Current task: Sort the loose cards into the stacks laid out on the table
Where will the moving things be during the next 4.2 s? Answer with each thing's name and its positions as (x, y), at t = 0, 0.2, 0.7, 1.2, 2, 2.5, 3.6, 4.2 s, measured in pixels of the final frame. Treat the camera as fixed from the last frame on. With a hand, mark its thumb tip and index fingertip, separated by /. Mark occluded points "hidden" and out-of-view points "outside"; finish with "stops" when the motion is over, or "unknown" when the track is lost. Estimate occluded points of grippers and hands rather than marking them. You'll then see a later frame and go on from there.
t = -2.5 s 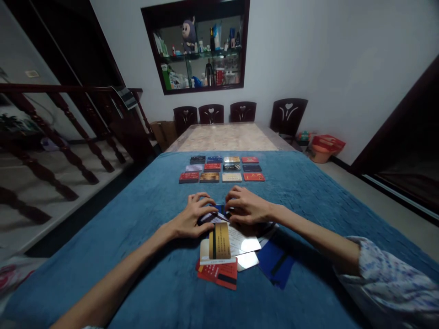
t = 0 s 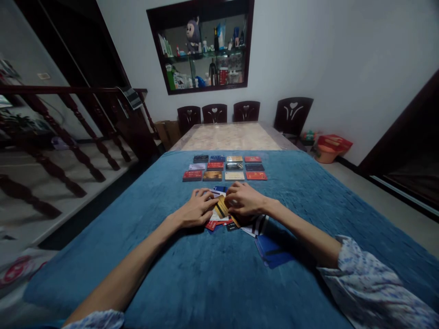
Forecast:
gold card: (222, 207) (221, 207) (221, 209) (221, 209) (221, 201) (218, 197) (220, 193) (217, 190)
left hand: (211, 211)/(222, 203) (211, 213)/(219, 206) (210, 215)/(220, 208) (212, 215)/(219, 212) (211, 199)/(217, 202) (210, 198)/(218, 191) (212, 202)/(216, 187) (208, 197)/(213, 186)
right hand: (230, 211)/(227, 207) (226, 215)/(228, 208) (228, 222)/(227, 209) (235, 216)/(230, 212) (233, 198)/(235, 204) (233, 196)/(225, 190) (230, 198)/(225, 188) (226, 197)/(224, 188)

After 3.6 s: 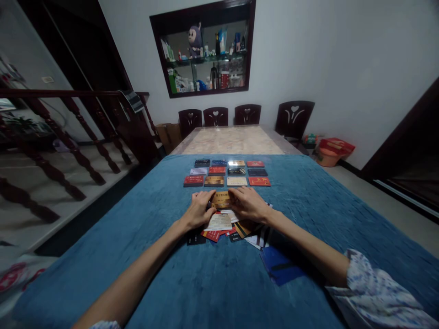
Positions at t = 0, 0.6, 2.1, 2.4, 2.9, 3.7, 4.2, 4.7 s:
gold card: (222, 199) (219, 196) (214, 179) stops
left hand: (214, 209)/(218, 193) (210, 204)/(215, 192) (206, 186)/(210, 179) (206, 186)/(209, 180) (206, 186)/(209, 180) (206, 183)/(212, 174) (214, 196)/(219, 187) (223, 210)/(227, 206)
right hand: (233, 205)/(228, 194) (228, 204)/(227, 195) (221, 186)/(222, 182) (222, 186)/(222, 182) (223, 186)/(223, 182) (228, 182)/(226, 175) (237, 188)/(235, 187) (240, 210)/(237, 204)

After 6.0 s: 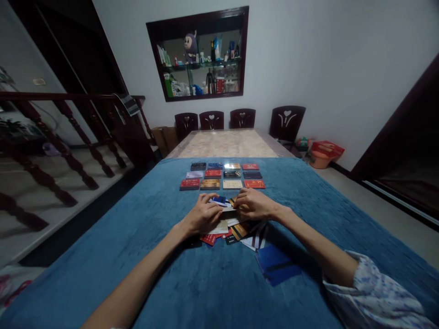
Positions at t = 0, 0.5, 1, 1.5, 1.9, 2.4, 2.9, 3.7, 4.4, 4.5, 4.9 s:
black card with cream back: (227, 209) (226, 206) (224, 204) (223, 202) (224, 202) (225, 202) (228, 200) (234, 183) (233, 174) stops
left hand: (220, 212)/(224, 213) (216, 206)/(222, 204) (213, 207)/(221, 200) (212, 211)/(219, 197) (213, 210)/(219, 196) (216, 211)/(220, 196) (217, 208)/(224, 195) (224, 191)/(229, 183) (223, 178)/(227, 173) stops
right hand: (239, 211)/(234, 212) (235, 203)/(231, 203) (235, 201)/(229, 198) (237, 207)/(227, 195) (236, 208)/(227, 193) (237, 209)/(230, 193) (238, 208)/(233, 195) (242, 191)/(238, 181) (240, 179)/(239, 173) stops

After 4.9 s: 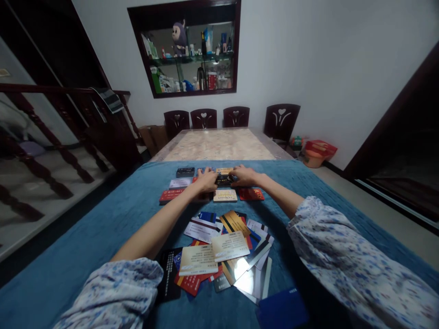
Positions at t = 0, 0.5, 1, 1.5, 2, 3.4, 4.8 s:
left hand: (214, 186)/(219, 181) (215, 187)/(219, 183) (215, 188)/(218, 184) (215, 188)/(218, 183) (213, 185)/(220, 180) (187, 234)/(200, 223) (183, 226)/(190, 226)
right hand: (232, 186)/(231, 179) (233, 187)/(231, 180) (234, 186)/(233, 184) (234, 186)/(231, 180) (231, 183)/(229, 180) (208, 238)/(206, 227) (210, 226)/(208, 229)

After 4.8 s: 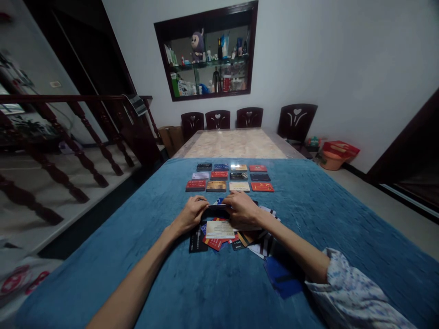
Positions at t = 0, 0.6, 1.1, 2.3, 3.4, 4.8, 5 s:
lavender card: (217, 209) (217, 207) (216, 203) (212, 201) (211, 205) (202, 185) (200, 180)
left hand: (206, 207)/(211, 208) (205, 206)/(211, 206) (205, 208)/(210, 209) (202, 200)/(205, 200) (202, 212)/(206, 198) (193, 194)/(199, 186) (191, 187)/(198, 180)
right hand: (227, 208)/(226, 211) (228, 205)/(228, 207) (223, 200)/(220, 199) (221, 203)/(219, 204) (224, 207)/(217, 197) (211, 194)/(211, 185) (208, 188)/(209, 181)

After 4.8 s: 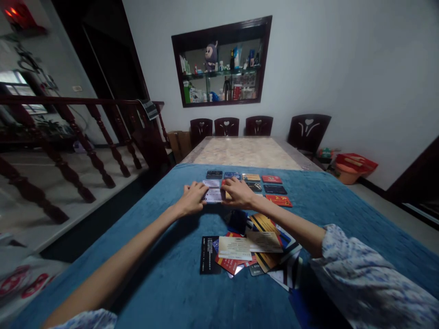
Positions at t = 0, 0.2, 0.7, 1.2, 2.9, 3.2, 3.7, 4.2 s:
lavender card: (213, 194) (211, 188) (210, 181) stops
left hand: (204, 203)/(210, 194) (202, 195)/(208, 188) (202, 186)/(206, 181) (203, 187)/(207, 185) unknown
right hand: (222, 204)/(223, 194) (219, 197)/(221, 189) (216, 187)/(217, 183) (217, 188)/(218, 184) (220, 183)/(217, 180) (221, 189)/(218, 187) (224, 211)/(219, 208) (220, 224)/(214, 222)

